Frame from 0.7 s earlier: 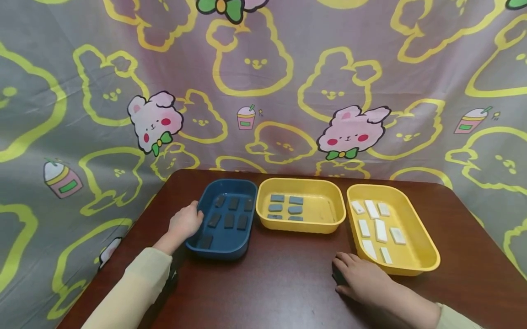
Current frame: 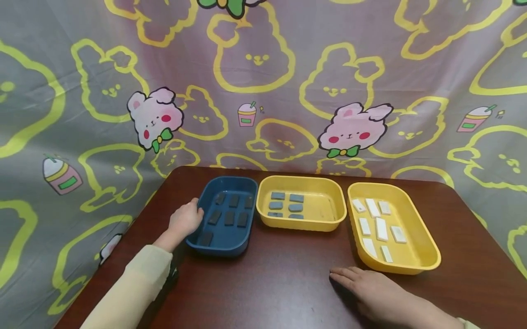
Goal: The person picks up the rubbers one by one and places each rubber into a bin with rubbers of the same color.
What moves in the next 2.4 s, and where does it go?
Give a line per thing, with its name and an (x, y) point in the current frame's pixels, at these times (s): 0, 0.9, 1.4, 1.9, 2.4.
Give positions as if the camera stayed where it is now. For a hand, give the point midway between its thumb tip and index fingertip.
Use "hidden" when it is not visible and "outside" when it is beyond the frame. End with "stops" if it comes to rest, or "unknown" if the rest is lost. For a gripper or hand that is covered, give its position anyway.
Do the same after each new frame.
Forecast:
dark gray rubber: hidden hidden (322, 272) (282, 247) hidden
right hand: (342, 287) (341, 285) (319, 274) (278, 247) unknown

